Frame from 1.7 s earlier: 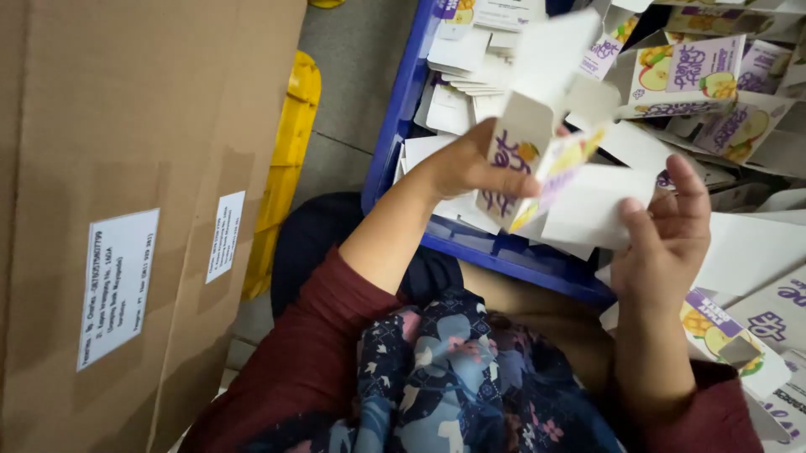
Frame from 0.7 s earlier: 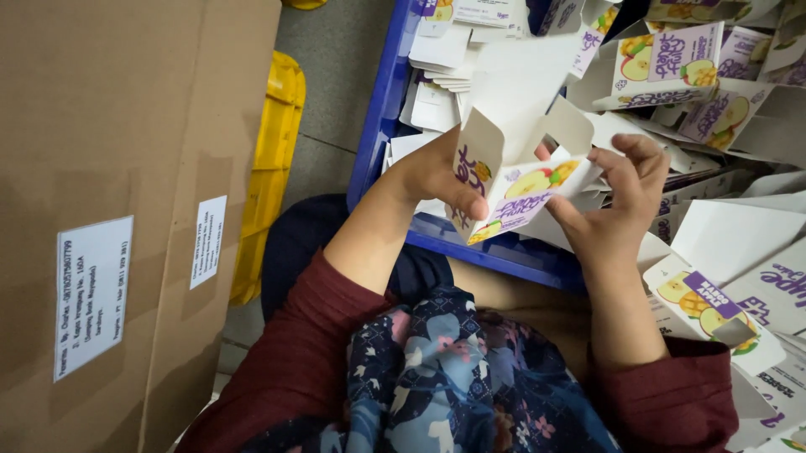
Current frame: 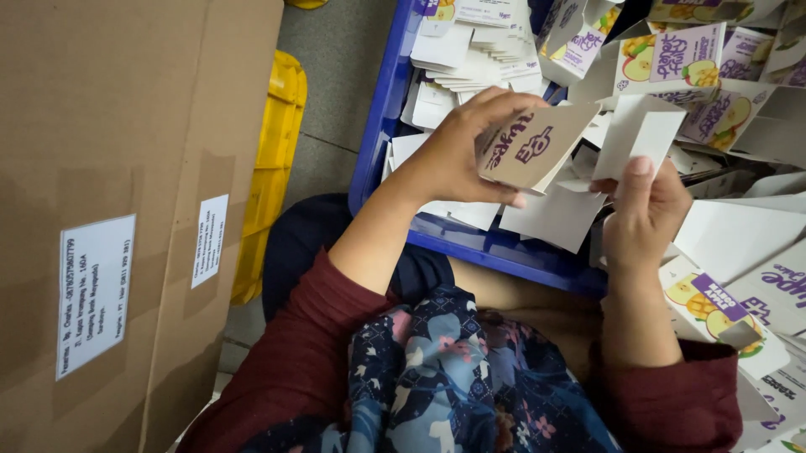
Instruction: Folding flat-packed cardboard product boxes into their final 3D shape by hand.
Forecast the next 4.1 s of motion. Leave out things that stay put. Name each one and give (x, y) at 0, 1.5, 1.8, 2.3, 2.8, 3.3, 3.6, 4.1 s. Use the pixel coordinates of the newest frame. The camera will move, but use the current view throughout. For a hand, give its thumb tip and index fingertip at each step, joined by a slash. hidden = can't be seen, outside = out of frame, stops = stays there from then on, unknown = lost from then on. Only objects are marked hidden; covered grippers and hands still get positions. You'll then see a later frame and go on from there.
mango apple juice carton: (535, 145) (560, 118) (538, 119) (531, 119) (531, 127) (554, 143) (554, 144) (573, 143)
white card insert: (637, 141) (621, 180) (608, 179) (592, 177) (578, 177) hidden hidden hidden
left hand: (524, 212)/(543, 110) (543, 139)/(561, 126) (530, 148)/(508, 35) (541, 146)/(516, 45) (538, 147)/(522, 53) (561, 176)/(549, 71) (557, 187)/(548, 70) (550, 180)/(553, 70)
right hand: (644, 160)/(618, 178) (619, 176)/(614, 161) (621, 174)/(600, 162) (603, 179)/(600, 154) (584, 193)/(574, 188) (573, 181)/(565, 186) (578, 186)/(572, 180) (604, 174)/(597, 180)

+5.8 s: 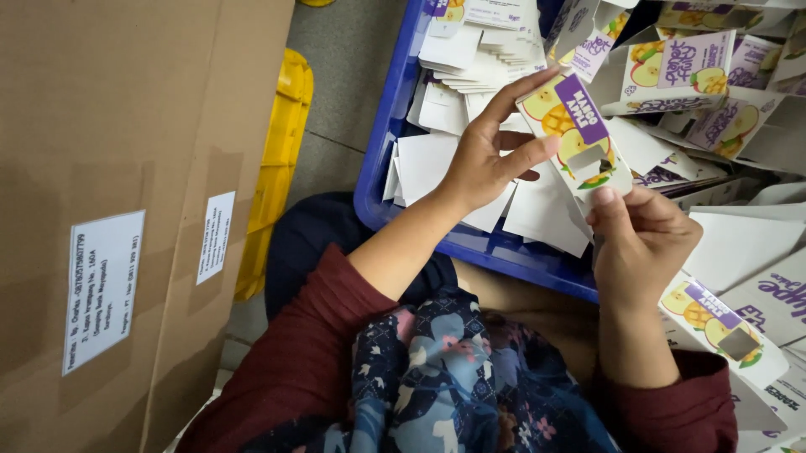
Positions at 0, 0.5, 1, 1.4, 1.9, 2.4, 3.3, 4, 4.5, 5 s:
mango apple juice carton: (484, 13) (484, 13) (484, 13) (484, 13) (484, 13) (484, 13) (519, 137) (537, 145) (568, 137) (562, 137)
left hand: (555, 151)/(547, 73) (431, 63)/(419, 14) (412, 52)/(409, 8) (401, 49)/(403, 7) (398, 48)/(408, 9) (395, 43)/(411, 5) (477, 128)/(485, 100) (529, 184)/(552, 151) (563, 207)/(537, 71) (579, 194)/(516, 57)
right hand: (610, 189)/(608, 195) (795, 202)/outside (747, 245)/(776, 222) (467, 222)/(470, 179) (492, 132)/(488, 110) (513, 63)/(509, 60) (533, 202)/(554, 165) (532, 191)/(591, 123) (499, 206)/(542, 166) (531, 190)/(541, 174)

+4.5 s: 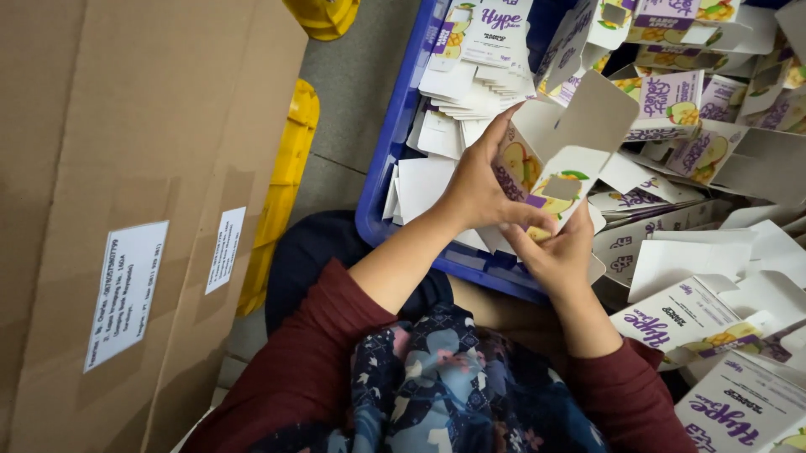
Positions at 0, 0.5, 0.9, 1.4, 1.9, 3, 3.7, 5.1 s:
mango apple juice carton: (560, 164) (555, 163) (571, 166) (567, 179) (571, 192) (529, 180) (544, 205) (525, 217)
left hand: (556, 229)/(532, 103) (571, 217)/(513, 91) (548, 197)/(540, 101) (557, 197)/(565, 120) (540, 166)/(557, 108) (504, 157)/(511, 90) (556, 195)/(548, 159) (548, 226)/(558, 170)
right hand: (496, 226)/(536, 189) (526, 211)/(536, 197) (547, 220)/(601, 157) (561, 209)/(634, 150) (599, 201)/(625, 158) (547, 212)/(612, 144) (528, 224)/(587, 171) (600, 195)/(592, 166)

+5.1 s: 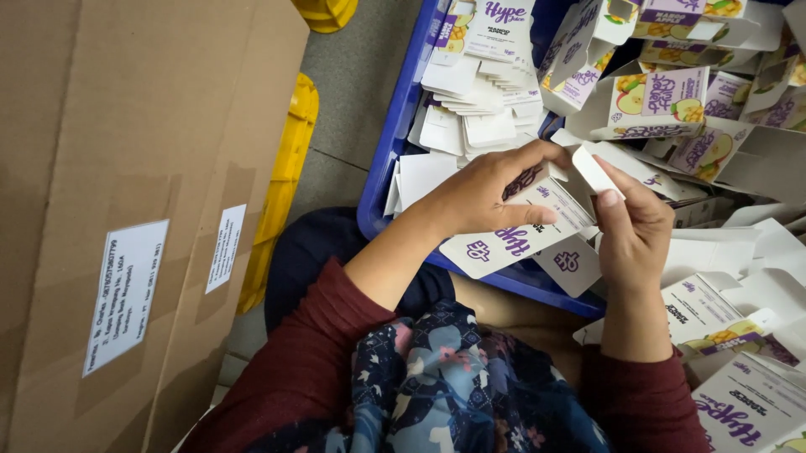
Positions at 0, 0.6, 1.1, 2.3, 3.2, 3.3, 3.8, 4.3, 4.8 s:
mango apple juice carton: (529, 214) (531, 213) (528, 215) (540, 216) (546, 167) (554, 168) (488, 79) (475, 75) (485, 77)
left hand: (553, 224)/(564, 167) (560, 228)/(562, 131) (558, 226)/(565, 139) (562, 204)/(574, 155) (534, 164)/(511, 77) (508, 209)/(532, 86) (478, 125)/(463, 75) (474, 113)/(459, 68) (483, 115)/(467, 67)
right hand: (607, 193)/(598, 162) (595, 206)/(591, 169) (590, 214)/(584, 178) (580, 208)/(612, 161) (552, 231)/(572, 156) (574, 228)/(565, 167) (462, 251)/(464, 203) (453, 251)/(441, 215) (435, 240)/(427, 207)

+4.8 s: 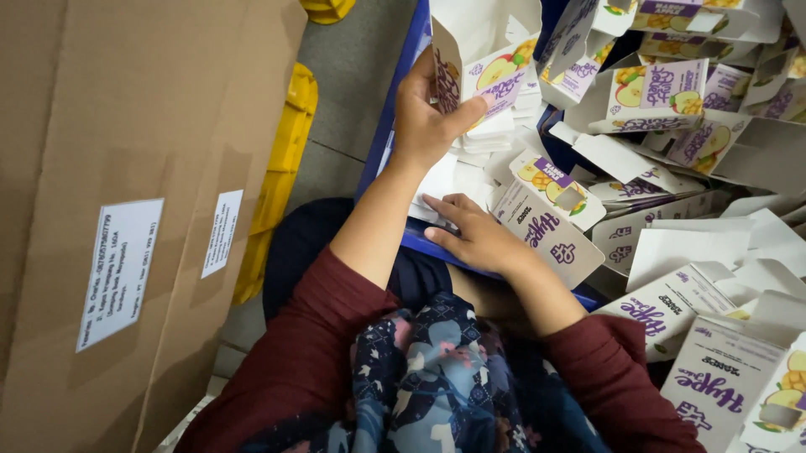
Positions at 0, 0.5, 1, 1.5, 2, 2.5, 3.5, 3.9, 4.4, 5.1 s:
mango apple juice carton: (485, 65) (473, 57) (464, 60) (517, 157) (493, 137) (534, 152) (530, 103) (521, 127) (519, 134) (510, 160)
white card insert: (435, 189) (432, 185) (539, 180) (553, 174) (551, 168) (575, 181) (626, 156) (643, 158) (586, 154) (565, 168)
left hand: (482, 104)/(467, 56) (469, 94)/(453, 49) (459, 76)/(463, 52) (491, 167)/(502, 154) (474, 143)/(490, 129) (501, 152)/(519, 147) (511, 153)/(505, 86) (506, 170)/(501, 110) (518, 158)/(513, 99) (511, 140)/(499, 120)
right hand: (433, 232)/(425, 199) (480, 201)/(483, 185) (586, 204)/(591, 186) (521, 192)/(582, 147) (537, 187)/(547, 189) (555, 183)/(565, 166) (628, 183)/(630, 151) (655, 192)/(674, 168) (584, 183)/(603, 166) (565, 189)/(573, 161)

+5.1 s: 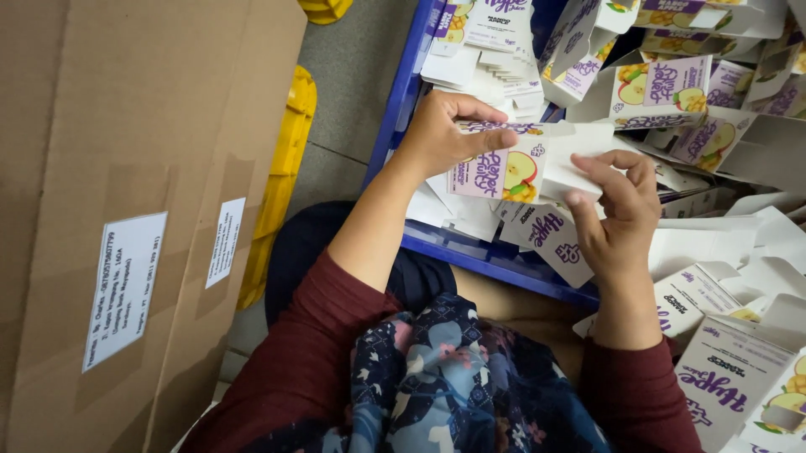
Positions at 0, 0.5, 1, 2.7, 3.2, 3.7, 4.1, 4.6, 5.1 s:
mango apple juice carton: (514, 161) (509, 183) (508, 191) (518, 174) hidden hidden hidden hidden hidden
white card insert: (569, 174) (548, 205) hidden hidden hidden hidden hidden hidden hidden
white card insert: (460, 204) (460, 204) (460, 204) (460, 204) (466, 188) (503, 179) (515, 177) (469, 191) (469, 191)
mango apple juice carton: (548, 235) (548, 235) (548, 235) (548, 235) (548, 235) (548, 235) (548, 235) (548, 235) (583, 178)
left hand: (515, 142)/(503, 121) (521, 156)/(507, 141) (528, 184)/(517, 145) (502, 128)/(508, 94) (470, 169)/(469, 150) (486, 152)/(489, 147) (504, 132)/(506, 125) (476, 148)/(478, 144) (505, 125)/(503, 93)
right hand: (569, 189)/(577, 161) (568, 208)/(556, 190) (541, 207)/(536, 213) (565, 212)/(565, 207) unknown

